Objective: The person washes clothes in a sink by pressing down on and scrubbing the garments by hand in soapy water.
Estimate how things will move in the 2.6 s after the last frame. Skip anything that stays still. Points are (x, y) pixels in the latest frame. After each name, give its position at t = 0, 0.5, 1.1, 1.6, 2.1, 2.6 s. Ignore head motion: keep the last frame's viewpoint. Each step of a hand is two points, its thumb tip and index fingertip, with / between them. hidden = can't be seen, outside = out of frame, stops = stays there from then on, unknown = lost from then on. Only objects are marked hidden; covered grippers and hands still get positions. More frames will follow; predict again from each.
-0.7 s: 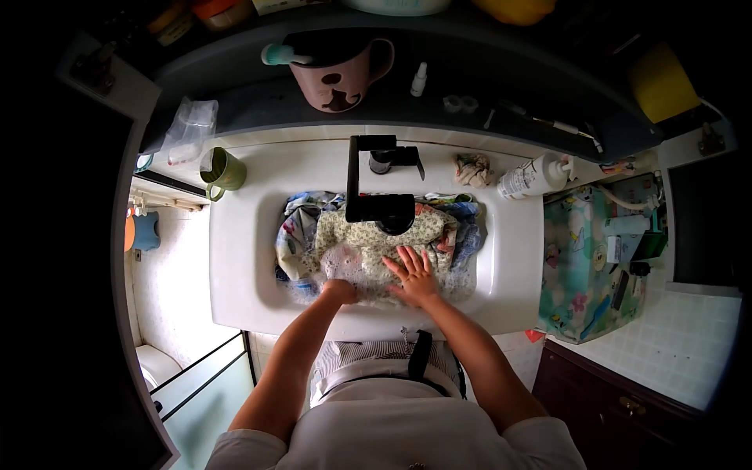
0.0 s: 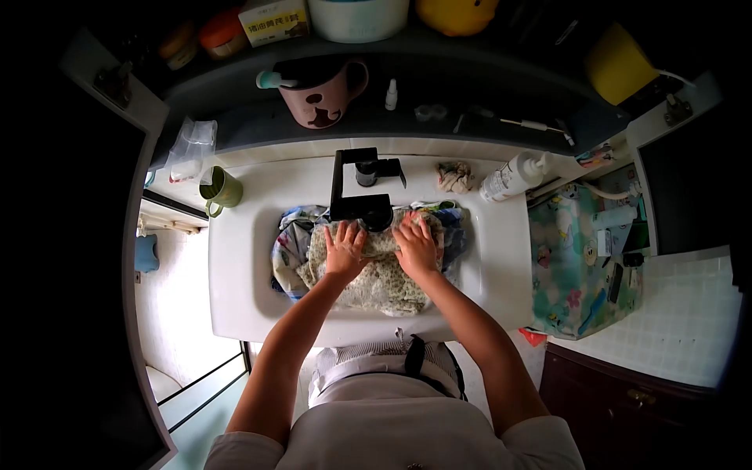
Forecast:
cream floral garment: (378, 263) (369, 269) (366, 274) (369, 274) stops
left hand: (371, 262)/(364, 231) (369, 297)/(361, 285) (376, 253)/(381, 264) (372, 274)/(367, 278) (370, 267)/(360, 241) (373, 261)/(362, 243)
right hand: (397, 249)/(395, 230) (392, 296)/(396, 294) (380, 261)/(378, 281) (378, 280)/(392, 293) (380, 271)/(387, 246) (379, 264)/(388, 240)

